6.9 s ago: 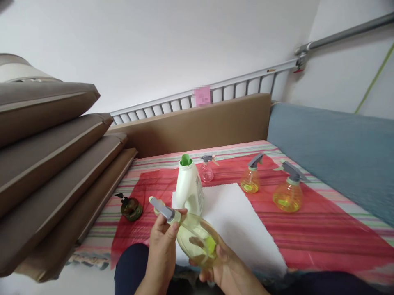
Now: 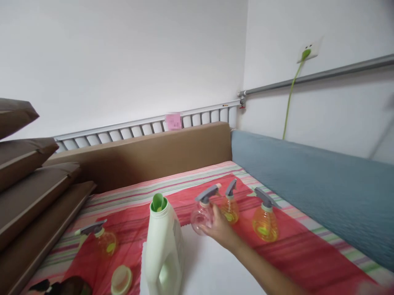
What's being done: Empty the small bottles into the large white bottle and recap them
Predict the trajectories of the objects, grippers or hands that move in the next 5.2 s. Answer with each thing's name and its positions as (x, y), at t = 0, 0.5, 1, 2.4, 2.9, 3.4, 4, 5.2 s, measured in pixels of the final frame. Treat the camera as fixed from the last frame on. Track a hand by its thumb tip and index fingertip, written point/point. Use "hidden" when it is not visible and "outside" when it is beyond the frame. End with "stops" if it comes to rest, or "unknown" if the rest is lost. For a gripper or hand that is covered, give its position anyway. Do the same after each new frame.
clear pink bottle: (203, 218) (208, 270) outside outside outside outside outside outside
grey and pink spray head: (208, 194) (204, 233) outside outside (171, 291) outside outside outside

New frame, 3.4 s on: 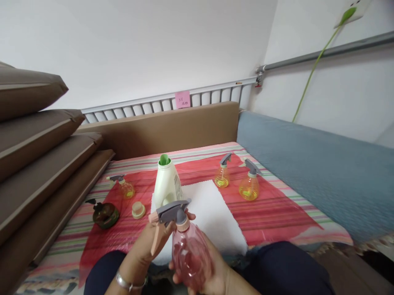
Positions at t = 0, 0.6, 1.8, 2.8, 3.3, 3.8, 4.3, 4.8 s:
clear pink bottle: (191, 256) (188, 242) (201, 235) (188, 153) (184, 151) (184, 149) stops
grey and pink spray head: (165, 200) (159, 201) (96, 211) (111, 221) (116, 225) stops
right hand: (192, 226)/(175, 252) (197, 221)/(180, 231) (206, 217)/(196, 229) (192, 141)/(193, 145) (188, 137)/(191, 143) (185, 136)/(189, 141) (182, 136)/(187, 138) (181, 136)/(187, 137)

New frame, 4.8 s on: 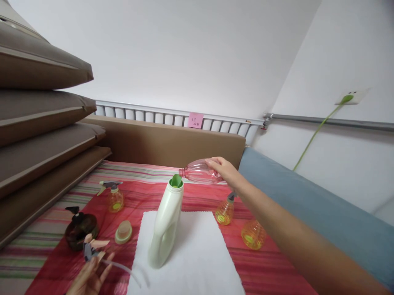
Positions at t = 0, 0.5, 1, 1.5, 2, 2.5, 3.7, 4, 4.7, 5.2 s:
clear pink bottle: (202, 171) (202, 171) (202, 169) (201, 168) (200, 166) (198, 164) (189, 162) (190, 162) (197, 168) (199, 249)
grey and pink spray head: (93, 247) (93, 247) (93, 248) (93, 248) (92, 248) (91, 248) (91, 250) (91, 249) (85, 250) (90, 194)
left hand: (97, 257)/(99, 249) (96, 256)/(99, 247) (96, 257)/(99, 248) (96, 257)/(99, 249) (96, 258)/(99, 250) (95, 258)/(99, 249) (94, 258)/(98, 249) (94, 258)/(98, 249) (92, 256)/(95, 248) (106, 203)/(115, 190)
right hand: (205, 160)/(207, 162) (204, 159)/(207, 160) (204, 158)/(207, 157) (203, 158)/(207, 155) (200, 157)/(206, 152) (196, 157)/(203, 149) (183, 160)/(189, 146) (184, 162)/(190, 147) (199, 162)/(204, 152) (212, 231)/(197, 234)

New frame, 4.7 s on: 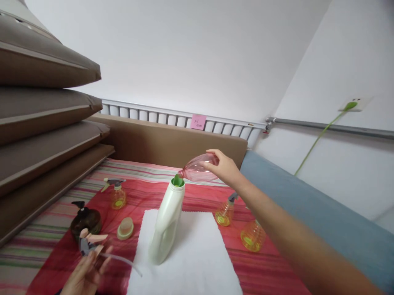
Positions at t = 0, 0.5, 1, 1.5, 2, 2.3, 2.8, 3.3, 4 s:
clear pink bottle: (200, 168) (200, 246) (194, 259) (185, 269) (181, 278) (180, 281) (174, 274) (170, 275) (178, 269)
grey and pink spray head: (90, 243) (103, 187) (141, 209) (152, 219) (152, 227) (151, 227) (142, 227) (140, 225) (149, 222)
left hand: (97, 248)/(99, 241) (117, 197)/(124, 185) (154, 219)/(150, 202) (160, 230)/(157, 218) (163, 238)/(160, 222) (163, 240)/(158, 229) (153, 235)/(148, 231) (151, 233)/(146, 231) (157, 237)/(157, 230)
right hand: (202, 162)/(207, 153) (212, 230)/(198, 233) (209, 238)/(191, 241) (210, 259)/(190, 238) (205, 255)/(180, 259) (212, 260)/(176, 257) (202, 252)/(175, 257) (195, 255)/(170, 265) (196, 283)/(182, 251)

